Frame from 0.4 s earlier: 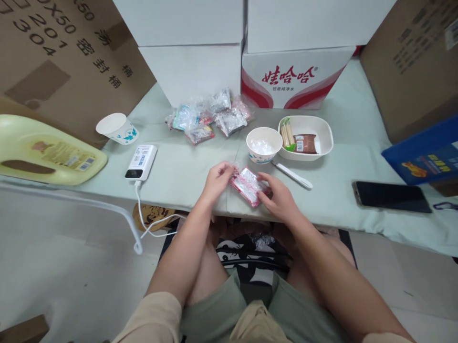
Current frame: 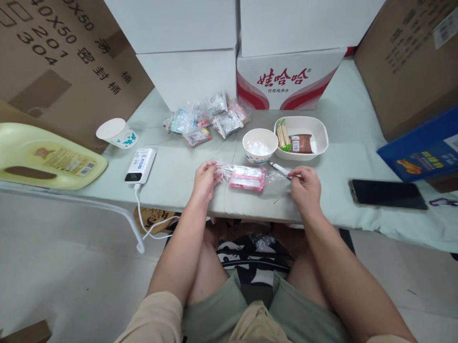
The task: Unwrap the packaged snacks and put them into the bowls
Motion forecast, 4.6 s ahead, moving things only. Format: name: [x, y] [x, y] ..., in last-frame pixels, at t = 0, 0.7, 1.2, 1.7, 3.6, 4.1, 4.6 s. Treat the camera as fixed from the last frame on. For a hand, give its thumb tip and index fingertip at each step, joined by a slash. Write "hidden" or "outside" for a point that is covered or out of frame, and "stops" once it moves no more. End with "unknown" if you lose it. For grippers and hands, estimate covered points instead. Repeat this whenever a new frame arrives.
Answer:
pink snack packets: [247, 179] [247, 183] [252, 182] [264, 180] [294, 132] [295, 133] [300, 136]
clear plastic wrap sheet: [250, 179] [245, 196] [240, 199] [246, 188] [253, 187] stops
left hand: [218, 165]/[214, 163] [222, 193]/[222, 182] [242, 182]/[232, 186] [252, 197]/[254, 182] [238, 182]/[232, 174] [238, 183]/[233, 173] [236, 176]/[229, 173]
right hand: [294, 178]/[286, 177] [274, 204]/[265, 199] [266, 191]/[264, 180] [259, 192]/[265, 173] [298, 152]/[298, 148] [306, 135]/[300, 123] [281, 170]/[273, 167]

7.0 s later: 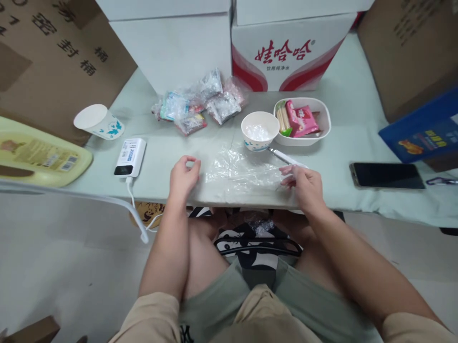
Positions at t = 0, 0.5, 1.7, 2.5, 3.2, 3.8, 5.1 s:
clear plastic wrap sheet: [247, 176] [263, 174] [249, 175] [252, 192] [255, 186] [257, 166] [259, 167]
left hand: [201, 164]/[200, 162] [237, 181]/[239, 174] [213, 153]/[214, 160] [228, 157]/[229, 155] [244, 160]/[243, 158] [245, 161]/[240, 157] [250, 166]/[251, 162]
right hand: [291, 162]/[282, 176] [304, 155]/[294, 163] [288, 162]/[287, 159] [276, 193]/[271, 173] [264, 166]/[267, 167] [269, 161]/[265, 159] [267, 166]/[271, 167]

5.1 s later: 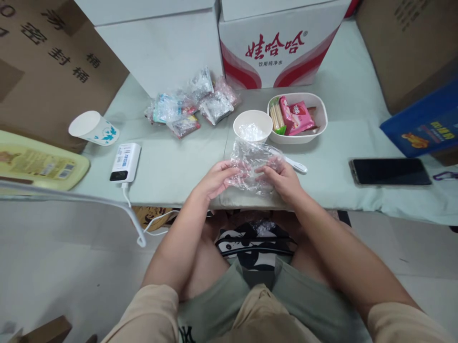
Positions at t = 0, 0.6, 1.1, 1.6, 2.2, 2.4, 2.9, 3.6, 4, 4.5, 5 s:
clear plastic wrap sheet: [252, 169] [251, 173] [249, 173] [251, 165] [238, 157] [196, 148] [221, 143] [251, 136] [251, 136] [251, 136] hidden
silver and dark snack packet: [215, 108] [215, 108] [215, 108] [215, 108] [215, 108] [215, 108] [215, 108] [215, 108] [212, 100] [218, 145] [255, 175]
clear plastic wrap sheet: [215, 108] [215, 108] [215, 108] [215, 108] [215, 108] [215, 108] [215, 108] [215, 108] [212, 100] [217, 142] [255, 173]
left hand: [241, 168]/[243, 164] [238, 169]/[238, 163] [240, 175]/[239, 160] [237, 166]/[229, 159] [238, 153]/[234, 154] [201, 140]/[189, 145] [262, 134]/[266, 131] [230, 90]/[226, 95] [213, 108]/[211, 96] [194, 137]/[217, 144] [240, 159]/[251, 171]
right hand: [259, 168]/[265, 168] [269, 171]/[264, 162] [260, 174]/[268, 156] [265, 169]/[268, 161] [254, 172]/[251, 167] [257, 171]/[255, 173] [258, 171]/[254, 171] [260, 171]/[255, 173] [254, 170]/[250, 172] [256, 168]/[253, 165] [257, 164]/[260, 155]

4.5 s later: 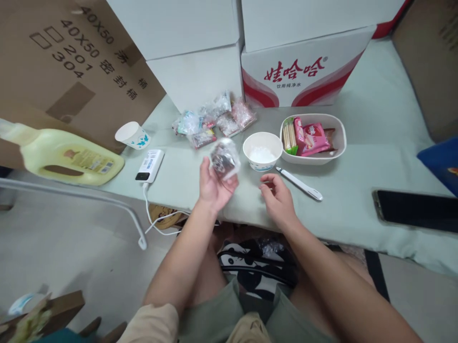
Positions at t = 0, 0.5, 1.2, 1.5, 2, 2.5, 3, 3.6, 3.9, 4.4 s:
silver and dark snack packet: [225, 160] [260, 193] [241, 175] [251, 178] [233, 167] [262, 194] [260, 198] [256, 195] stops
clear plastic wrap sheet: [225, 158] [260, 191] [241, 175] [251, 178] [233, 167] [262, 193] [260, 198] [260, 196] stops
white utility knife: [301, 185] [301, 185] [299, 179] [267, 180] [279, 184] [288, 182] [298, 187] stops
left hand: [205, 152]/[224, 160] [246, 175]/[257, 188] [240, 181]/[237, 172] [250, 182]/[247, 173] [232, 173]/[226, 167] [261, 205]/[265, 189] [256, 200]/[257, 189] [237, 179]/[235, 172] [229, 184]/[229, 178] [243, 193]/[241, 200]
right hand: [261, 186]/[260, 182] [262, 183]/[267, 174] [303, 186]/[301, 187] [275, 192]/[271, 200] [284, 191]/[280, 192] [292, 187]/[286, 178] [279, 205]/[264, 194] [290, 202]/[284, 194] [305, 187]/[300, 182] [279, 197]/[272, 192]

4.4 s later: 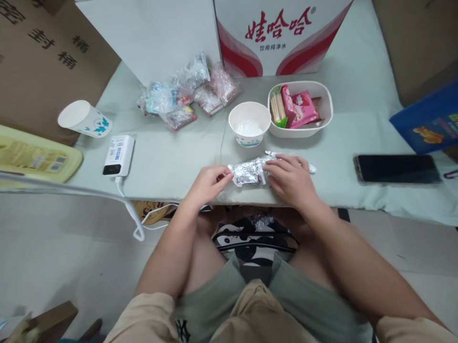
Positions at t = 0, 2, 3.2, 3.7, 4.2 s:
silver and dark snack packet: [248, 172] [307, 92] [293, 102] stops
clear plastic wrap sheet: [250, 172] [238, 175] [238, 183] [248, 183] [245, 175]
left hand: [234, 174]/[232, 181] [197, 142]/[193, 148] [213, 146]/[213, 156] [215, 149]/[210, 148] [216, 155]/[196, 133]
right hand: [271, 173]/[264, 169] [315, 83]/[310, 90] [259, 182]/[251, 165] [275, 156]/[266, 164] [287, 152]/[284, 150]

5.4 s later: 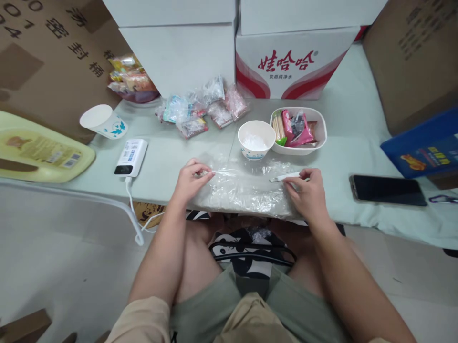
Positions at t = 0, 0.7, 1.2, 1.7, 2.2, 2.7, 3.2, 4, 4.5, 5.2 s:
clear plastic wrap sheet: [245, 188] [254, 185] [246, 197] [258, 183] [253, 184] [250, 187] [257, 183] [262, 181] [255, 189] [259, 193]
left hand: [214, 174]/[210, 174] [222, 157]/[219, 157] [236, 167]/[238, 160] [250, 176]/[251, 173] [235, 159]/[235, 168] [239, 174]/[232, 183] [239, 170]/[236, 174] [254, 179]/[258, 182] [249, 179]/[250, 177] [244, 180]/[246, 178]
right hand: [287, 182]/[284, 178] [295, 182]/[302, 169] [250, 197]/[250, 197] [265, 179]/[267, 179] [264, 185]/[264, 184] [262, 185]/[262, 185] [271, 176]/[273, 178] [277, 175]/[276, 177] [267, 183]/[266, 172] [289, 179]/[279, 172]

